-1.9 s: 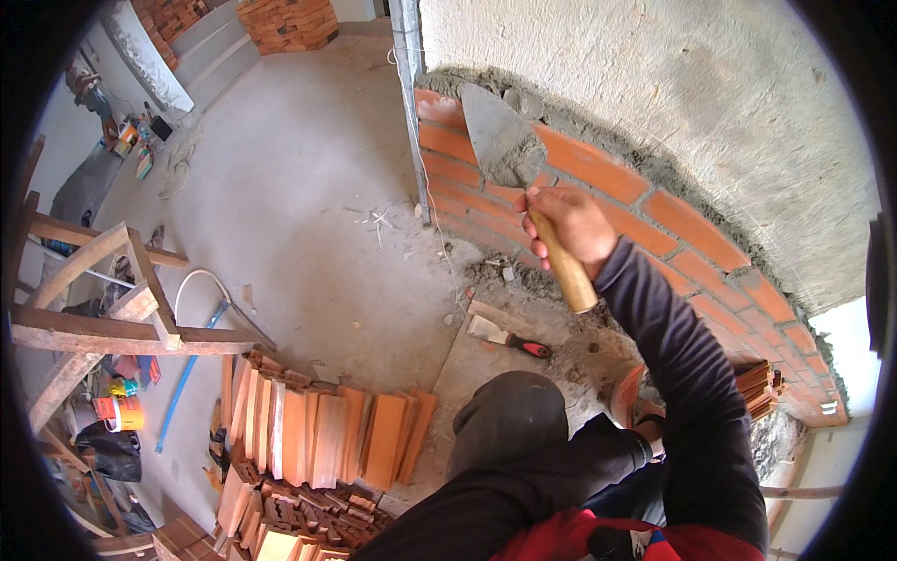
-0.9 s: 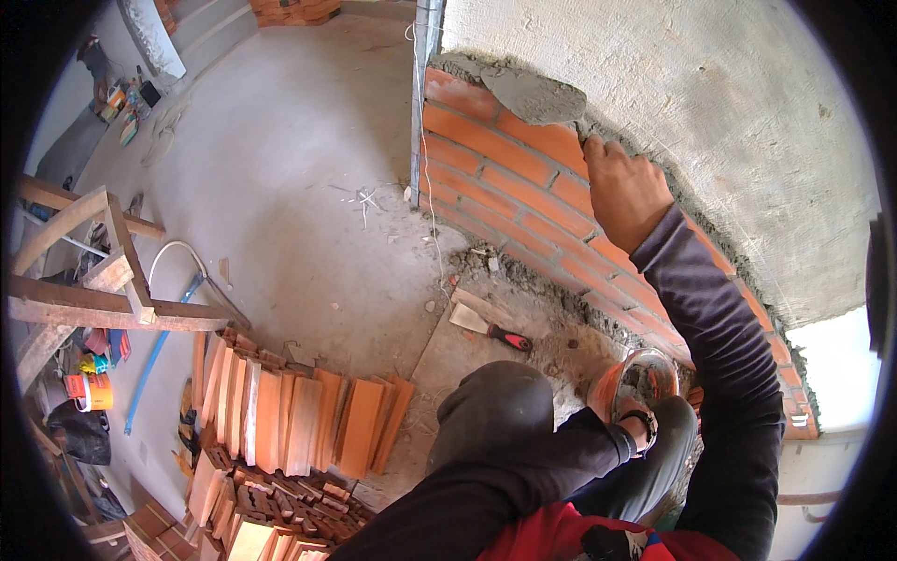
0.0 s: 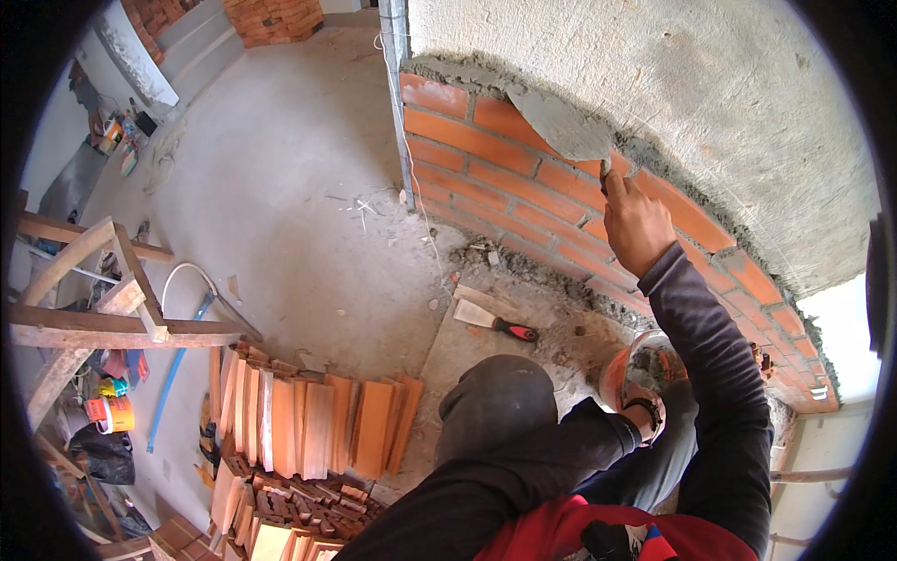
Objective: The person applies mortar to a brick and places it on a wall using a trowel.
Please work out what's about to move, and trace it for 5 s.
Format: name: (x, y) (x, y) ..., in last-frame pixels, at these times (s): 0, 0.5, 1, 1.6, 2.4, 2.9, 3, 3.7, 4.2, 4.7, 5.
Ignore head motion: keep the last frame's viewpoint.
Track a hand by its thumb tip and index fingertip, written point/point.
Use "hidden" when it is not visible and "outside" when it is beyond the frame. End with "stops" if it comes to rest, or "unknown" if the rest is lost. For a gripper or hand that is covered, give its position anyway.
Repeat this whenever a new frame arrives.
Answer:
wooden-handled brick trowel: (596, 149) (580, 130) (621, 166) (546, 188) (463, 143) (533, 203) (577, 223) (691, 399) (683, 400) (666, 418) (667, 418)
left hand: (645, 428)/(645, 417) (641, 434)/(645, 426) (636, 430)/(640, 422) (636, 445)/(638, 435) (637, 437)/(636, 428) (642, 442)/(640, 433) (643, 445)/(641, 435) (636, 482)/(635, 469) (608, 455)/(601, 439) (623, 454)/(604, 442) (610, 456)/(604, 442)
right hand: (615, 204)/(613, 183) (611, 183)/(607, 167) (618, 226)/(619, 214) (533, 229)/(527, 247) (456, 184)/(466, 192) (533, 250)/(535, 256) (586, 280)/(588, 278) (725, 385)/(725, 386) (714, 378)/(713, 383) (694, 395)/(695, 397) (694, 416)/(692, 409)

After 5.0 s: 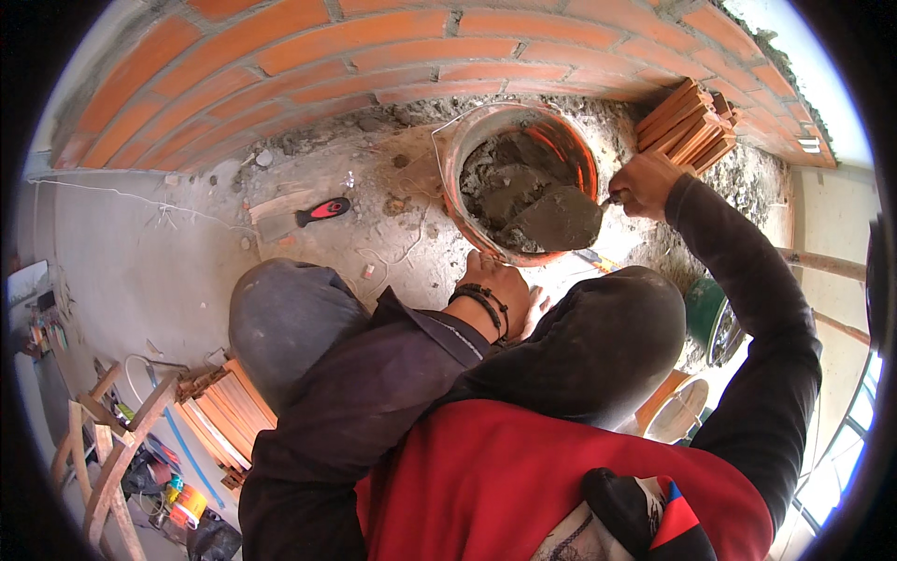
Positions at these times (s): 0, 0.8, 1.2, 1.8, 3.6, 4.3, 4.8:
wooden-handled brick trowel: (587, 217) (584, 216) (601, 198) (439, 44) (208, 54) (118, 71) (85, 109)
left hand: (510, 307)/(499, 286) (503, 309)/(497, 294) (509, 333)/(515, 315) (514, 349)/(519, 336) (537, 345)/(541, 337) (529, 353)/(537, 327) (520, 358)/(529, 332)
right hand: (630, 203)/(622, 194) (625, 210)/(617, 201) (628, 222)/(625, 213) (467, 113)/(480, 101) (231, 72)/(261, 100) (129, 28)/(144, 65) (89, 85)/(116, 96)

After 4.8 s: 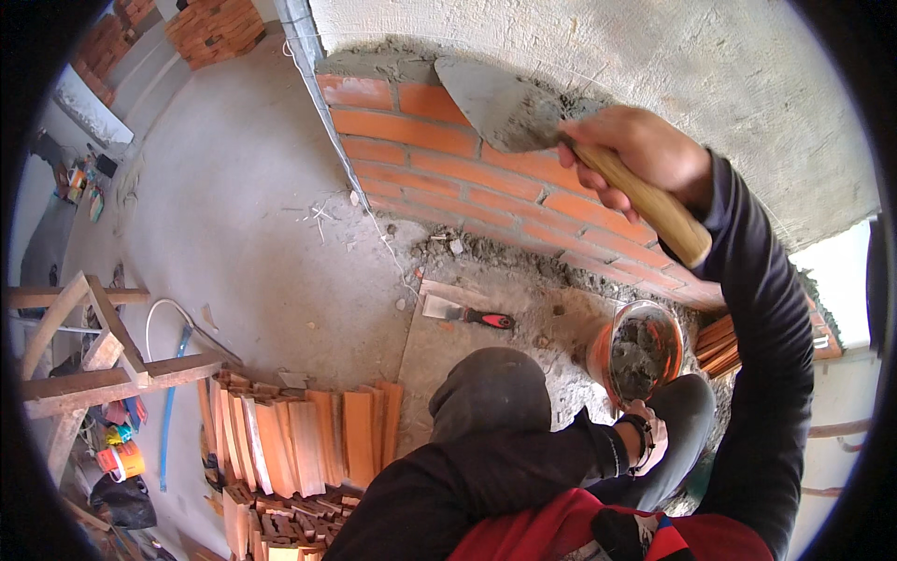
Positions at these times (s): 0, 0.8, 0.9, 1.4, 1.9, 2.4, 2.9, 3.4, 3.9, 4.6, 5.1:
wooden-handled brick trowel: (541, 126) (537, 184) (556, 197) (707, 334) (666, 375) (656, 391) (681, 381) (648, 242) (584, 154) (573, 184) (560, 188)
left hand: (631, 464)/(637, 450) (638, 462)/(633, 455) (638, 465)/(632, 458) (646, 486)/(637, 475) (641, 491)/(643, 482) (640, 493)/(641, 483) (635, 490)/(638, 476) (632, 484)/(641, 468) (632, 462)/(635, 455) (644, 475)/(646, 468) (644, 476)/(642, 472)
right hand: (581, 130)/(588, 170) (536, 233)/(534, 249) (564, 249)/(563, 263) (722, 346)/(723, 333) (692, 365)/(693, 366) (687, 372)/(686, 369) (691, 397)/(689, 389) (643, 293)/(649, 293) (578, 209)/(580, 227) (607, 221)/(591, 246) (570, 228)/(573, 253)

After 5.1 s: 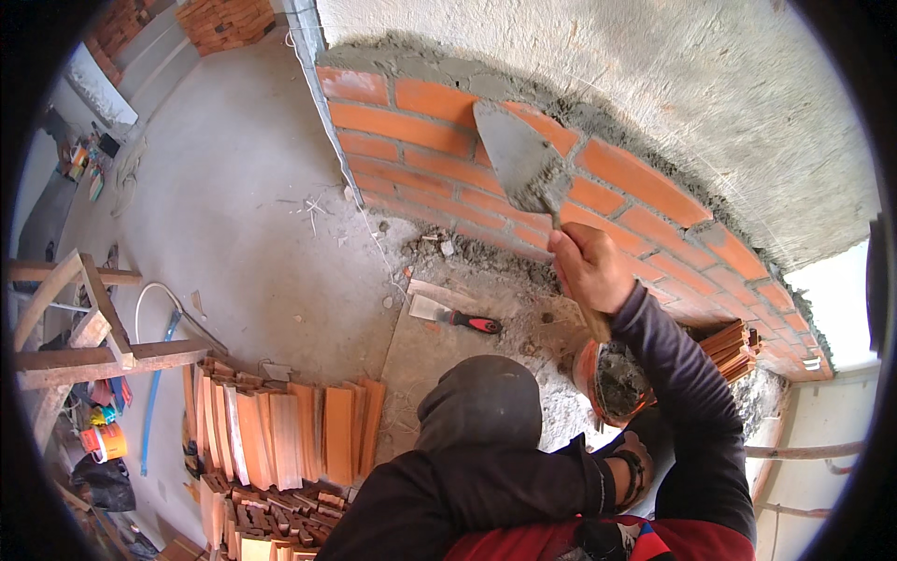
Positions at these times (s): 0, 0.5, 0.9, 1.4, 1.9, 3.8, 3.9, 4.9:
wooden-handled brick trowel: (545, 192) (580, 191) (607, 160) (624, 172) (625, 158) (549, 198) (532, 184) (554, 204)
left hand: (624, 488)/(622, 484) (611, 493)/(623, 477) (618, 488)/(628, 470) (608, 495)/(622, 481) (608, 494)/(619, 483) (614, 503)/(627, 485) (615, 500)/(628, 482) (597, 499)/(614, 479)
right hand: (554, 233)/(556, 259) (616, 212)/(610, 250) (645, 151)/(651, 201) (671, 175)/(674, 222) (654, 209)/(662, 230) (558, 252)/(564, 266) (536, 239)/(544, 251) (550, 249)/(548, 263)

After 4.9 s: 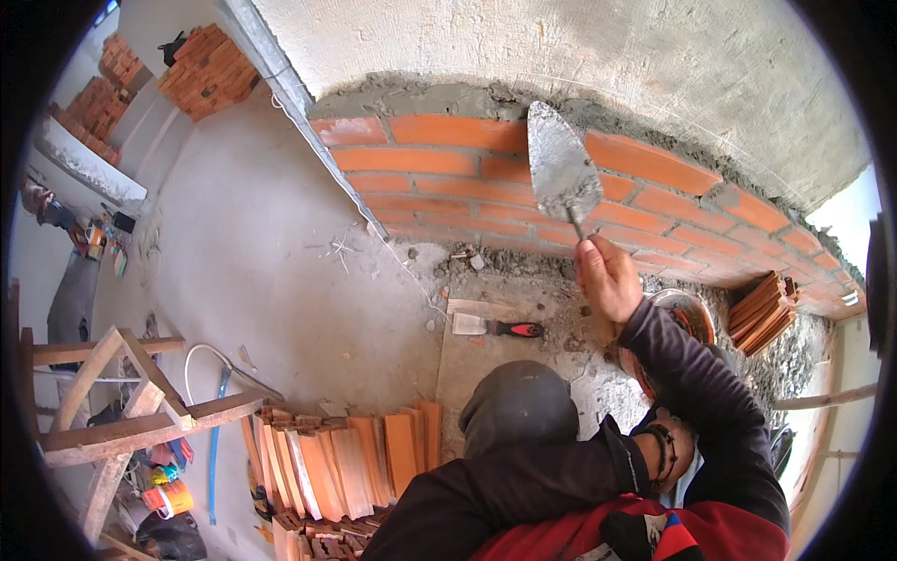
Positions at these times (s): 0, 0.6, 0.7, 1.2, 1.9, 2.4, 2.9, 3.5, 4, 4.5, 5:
wooden-handled brick trowel: (570, 201) (681, 238) (709, 258) (714, 355) (711, 374) (721, 344) (588, 168) (579, 185) (590, 150) (595, 136) (613, 174)
left hand: (658, 481)/(673, 459) (665, 477)/(666, 464) (669, 476)/(667, 465) (682, 480)/(677, 475) (682, 490)/(683, 484) (674, 486)/(674, 479) (657, 472)/(656, 466) (654, 472)/(656, 462) (668, 462)/(674, 448) (671, 465)/(675, 451) (664, 472)/(662, 465)
right hand: (576, 246)/(577, 259) (693, 282)/(702, 271) (725, 292)/(731, 279) (741, 324)/(739, 328) (736, 344)/(729, 344) (722, 351)/(720, 345) (594, 224)/(597, 231) (597, 224)/(601, 249) (618, 155)/(642, 191) (621, 121)/(652, 168) (643, 216)/(650, 237)

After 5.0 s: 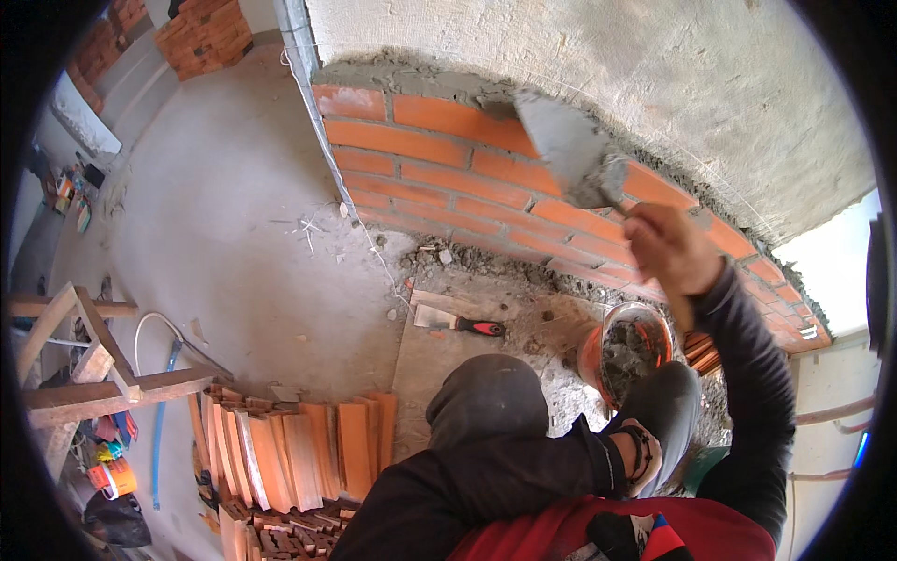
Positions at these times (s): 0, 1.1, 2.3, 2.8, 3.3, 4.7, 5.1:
wooden-handled brick trowel: (600, 184) (628, 168) (617, 163) (613, 171) (611, 178) (607, 295) (536, 189)
left hand: (623, 474)/(621, 467) (626, 476)/(625, 470) (624, 474)/(619, 469) (625, 469)/(621, 463) (619, 480)/(627, 466) (620, 488)/(624, 480) (609, 488)/(623, 476)
right hand: (624, 225)/(627, 245) (658, 161)/(676, 203) (650, 152)/(675, 193) (651, 160)/(670, 202) (659, 164)/(669, 210) (650, 286)/(644, 318) (540, 245)/(551, 247)

